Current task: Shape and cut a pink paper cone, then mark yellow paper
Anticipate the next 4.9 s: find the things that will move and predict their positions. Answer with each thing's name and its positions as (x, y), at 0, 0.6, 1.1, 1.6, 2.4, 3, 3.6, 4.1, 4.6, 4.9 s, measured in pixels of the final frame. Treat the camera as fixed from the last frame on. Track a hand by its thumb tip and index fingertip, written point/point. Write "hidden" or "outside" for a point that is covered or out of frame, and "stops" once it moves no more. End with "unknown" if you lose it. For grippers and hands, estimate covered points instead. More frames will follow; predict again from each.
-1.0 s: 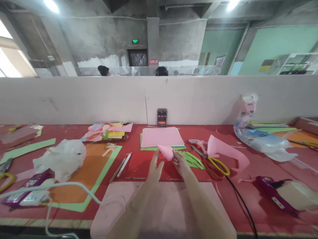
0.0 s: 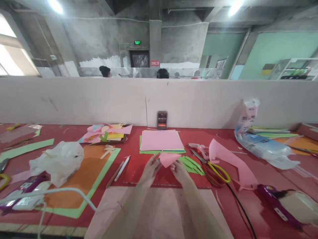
pink paper cone: (168, 159) (137, 140) stops
left hand: (159, 160)/(160, 154) (133, 145)/(135, 143) (126, 132)/(128, 129) (135, 136)/(129, 128) (166, 154)/(169, 150) (160, 148)/(164, 143) (156, 148)/(162, 144) (154, 148)/(160, 148) (155, 149)/(153, 148) (154, 146)/(155, 147)

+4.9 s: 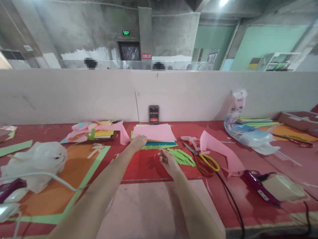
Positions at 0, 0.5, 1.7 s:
yellow paper sheet: (161, 141) (161, 132) (162, 137)
right hand: (164, 150)/(161, 150) (164, 150)/(161, 149) (160, 147)/(159, 143)

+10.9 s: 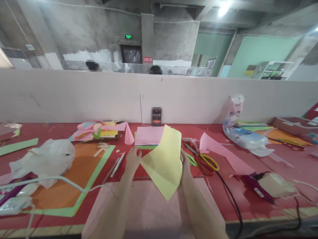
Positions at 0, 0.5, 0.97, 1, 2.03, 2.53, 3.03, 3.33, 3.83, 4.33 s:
yellow paper sheet: (165, 161) (165, 159) (160, 158) (160, 158) (160, 156) (158, 163) (159, 164) (162, 152) stops
left hand: (140, 152)/(141, 148) (151, 153)/(150, 151) (145, 151)/(145, 151) (145, 151)/(145, 151) (140, 152)/(144, 149) (138, 152)/(140, 151) (140, 151)/(142, 149) (133, 148)/(134, 149) (137, 159)/(136, 160) (137, 160)/(136, 159)

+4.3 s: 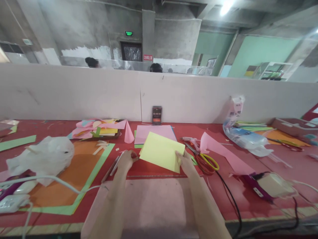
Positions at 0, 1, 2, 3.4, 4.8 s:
yellow paper sheet: (162, 151) (163, 151) (162, 145) stops
left hand: (137, 159)/(136, 157) (121, 145)/(109, 143) (152, 151)/(153, 152) (156, 154)/(155, 157) (157, 155)/(156, 158)
right hand: (177, 152)/(176, 147) (178, 152)/(176, 146) (173, 152)/(173, 155) (163, 156)/(163, 163) (164, 155)/(162, 159)

